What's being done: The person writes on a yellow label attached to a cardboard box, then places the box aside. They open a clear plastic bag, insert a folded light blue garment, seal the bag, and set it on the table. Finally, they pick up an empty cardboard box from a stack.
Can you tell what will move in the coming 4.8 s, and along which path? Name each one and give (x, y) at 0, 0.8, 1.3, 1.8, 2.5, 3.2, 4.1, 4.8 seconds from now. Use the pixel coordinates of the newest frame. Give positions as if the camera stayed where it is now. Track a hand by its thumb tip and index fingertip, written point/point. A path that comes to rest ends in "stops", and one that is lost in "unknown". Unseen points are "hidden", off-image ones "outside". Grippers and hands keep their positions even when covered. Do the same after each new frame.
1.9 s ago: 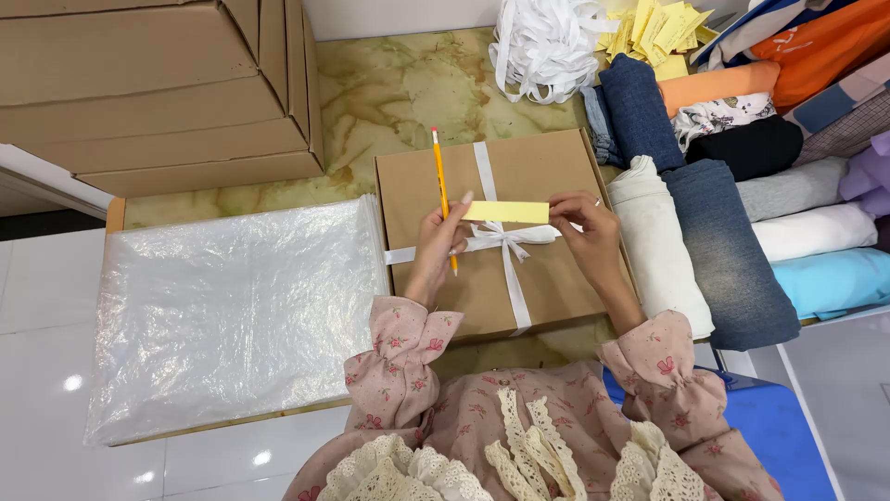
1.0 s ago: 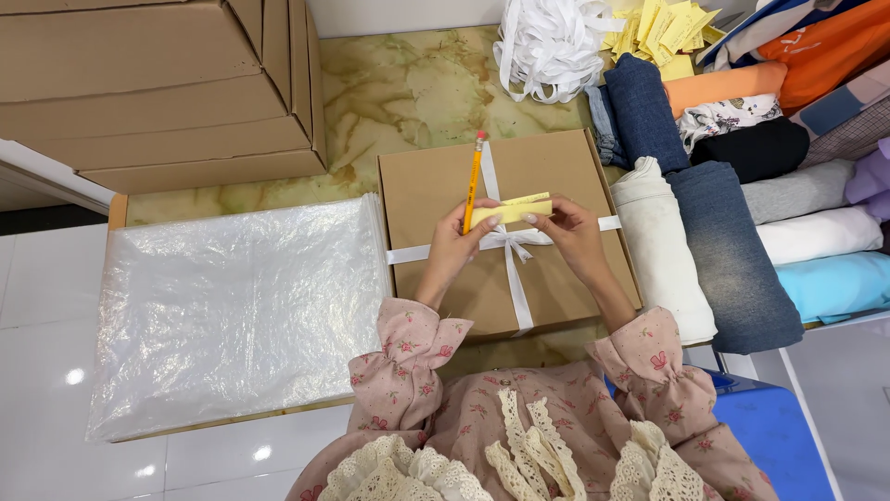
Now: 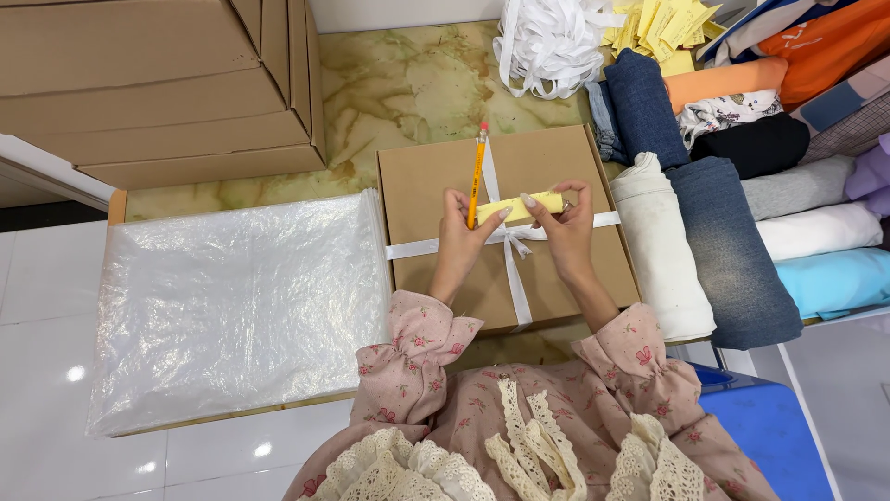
yellow paper label: (520, 207) (501, 207) (550, 192) (552, 189) (553, 190) (544, 182) stops
orange pencil: (477, 177) (465, 179) (468, 151) (549, 217) (553, 201) (611, 191) (582, 168) (584, 178)
left hand: (499, 213)/(469, 205) (475, 204)/(481, 212) (470, 176)/(481, 189) (532, 221)/(537, 194) (536, 219)/(534, 191) (538, 227)/(529, 194) (534, 224)/(525, 197) (532, 222)/(525, 195)
right hand: (529, 199)/(559, 187) (535, 189)/(520, 198) (572, 179)/(576, 182) (572, 181)/(592, 178) (546, 190)/(548, 196) (607, 180)/(590, 175) (525, 164)/(533, 176) (530, 173)/(536, 184)

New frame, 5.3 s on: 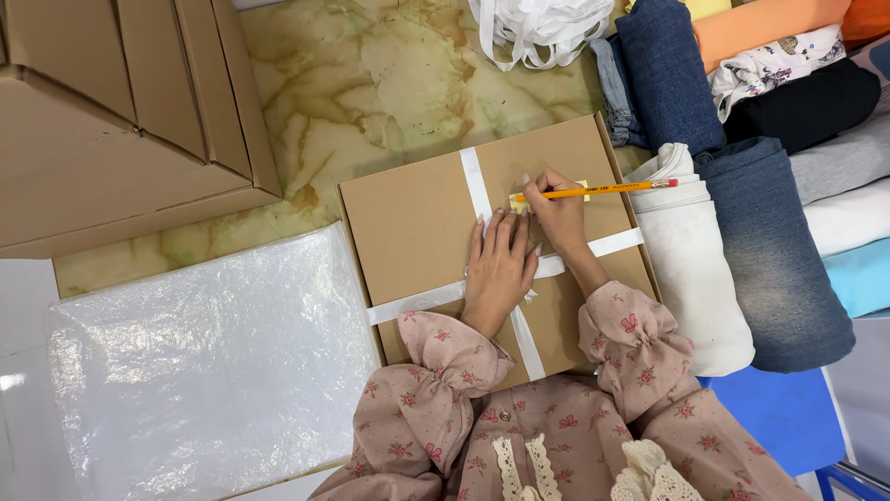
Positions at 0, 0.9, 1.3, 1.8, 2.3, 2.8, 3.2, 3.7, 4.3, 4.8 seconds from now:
orange pencil: (594, 191) (598, 193) (600, 194) (601, 193) (606, 195) (614, 194) (613, 196) (612, 202) stops
right hand: (528, 181)/(536, 201) (538, 183)/(545, 200) (539, 182)/(545, 201) (540, 184)/(547, 201) (544, 185)/(551, 200) (547, 184)/(554, 203) (547, 184)/(555, 203) (548, 185)/(555, 204) (553, 182)/(558, 202) (557, 182)/(561, 202)

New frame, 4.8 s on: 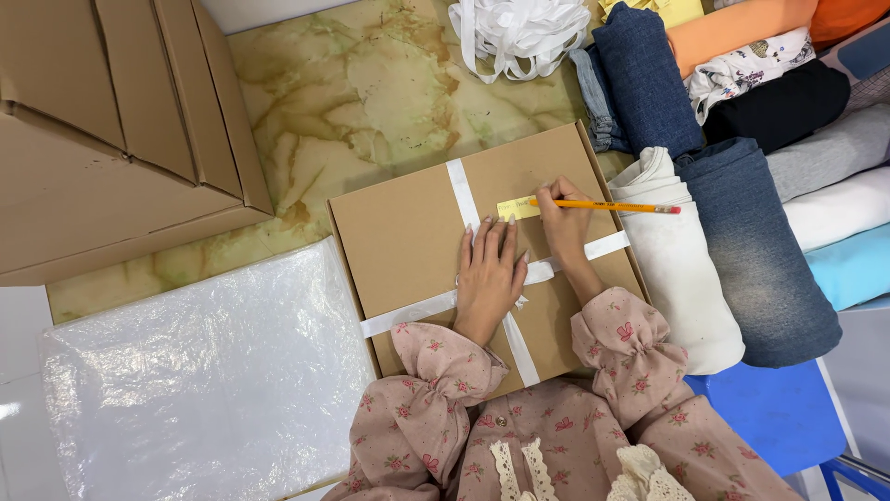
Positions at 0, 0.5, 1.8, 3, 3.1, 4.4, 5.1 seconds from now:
orange pencil: (602, 206) (608, 202) (616, 205) (620, 206) (627, 209) (581, 206) (599, 202)
right hand: (543, 188)/(548, 207) (546, 188)/(551, 205) (555, 187)/(560, 206) (562, 189)/(564, 206) (565, 189)/(568, 206) (520, 199)/(530, 217) (534, 199)/(544, 215)

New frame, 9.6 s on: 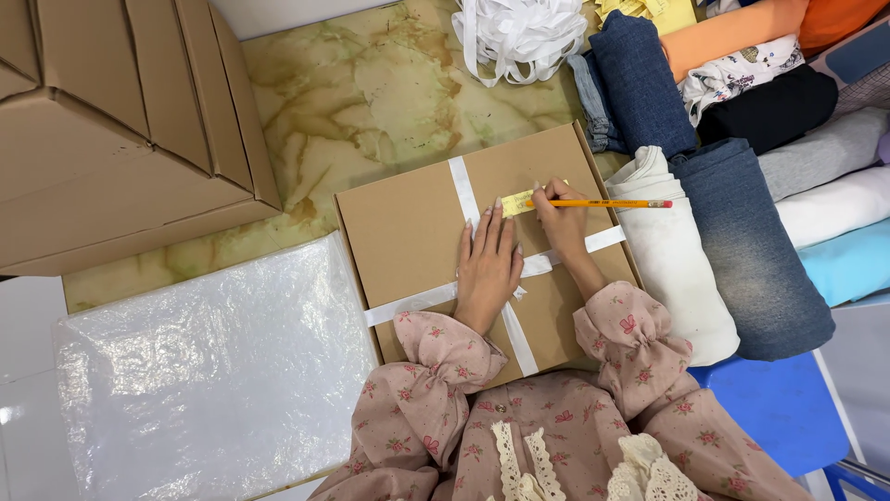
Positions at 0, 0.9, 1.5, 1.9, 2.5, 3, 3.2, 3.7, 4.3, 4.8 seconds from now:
yellow paper label: (534, 199) (533, 198) (533, 199) (532, 199) (534, 197) (535, 198) (536, 199) (527, 196) (477, 191) (486, 195)
orange pencil: (598, 203) (611, 205) (613, 204) (612, 205) (616, 202) (621, 205) (640, 211) (620, 220) (533, 114) (536, 112)
left hand: (518, 248)/(512, 218) (518, 249)/(512, 218) (518, 249)/(512, 219) (519, 248)/(513, 218) (518, 247)/(512, 218) (519, 248)/(513, 220) (517, 243)/(512, 219) (516, 214)/(498, 205) (447, 202)/(444, 193) (457, 203)/(456, 195)
right hand: (536, 187)/(543, 208) (553, 188)/(558, 207) (552, 185)/(557, 206) (553, 190)/(560, 207) (557, 189)/(563, 207) (564, 188)/(568, 206) (582, 173)/(583, 194) (574, 169)/(584, 170) (576, 111)/(574, 100) (566, 115)/(578, 110)

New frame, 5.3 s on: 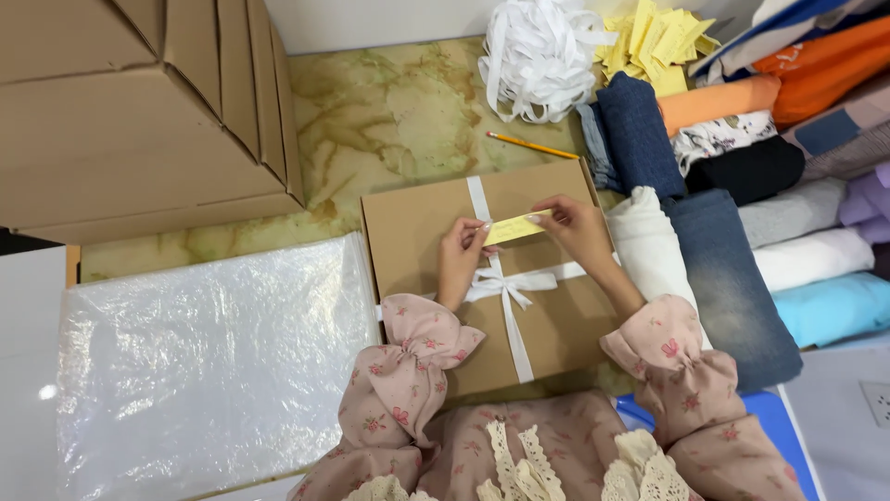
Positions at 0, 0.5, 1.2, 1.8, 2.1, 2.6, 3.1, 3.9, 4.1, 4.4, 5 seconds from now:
yellow paper label: (516, 227) (551, 256) (545, 272) (545, 266) (545, 263) (551, 262) (551, 262) (526, 233) (502, 209) (497, 194) (493, 198)
cardboard box tied with white ribbon: (496, 276) (496, 276) (496, 276) (496, 276) (496, 276) (496, 276) (500, 279) (469, 259) (453, 234) (452, 216) (448, 220)
left hand: (488, 227)/(487, 224) (525, 275)/(517, 270) (517, 283)/(510, 279) (517, 280)/(507, 272) (514, 280)/(505, 268) (512, 269)/(500, 259) (393, 276)/(344, 269) (346, 248)/(344, 252) (326, 236)/(327, 237) (328, 206)/(328, 214) (326, 209)/(329, 219)
right hand: (532, 220)/(532, 206) (570, 247)/(575, 239) (570, 266)/(572, 257) (569, 257)/(572, 249) (567, 256)/(570, 248) (588, 242)/(592, 231) (605, 257)/(625, 240) (595, 223)/(590, 220) (559, 192)/(557, 190) (544, 180)/(543, 180) (545, 169)/(558, 155)

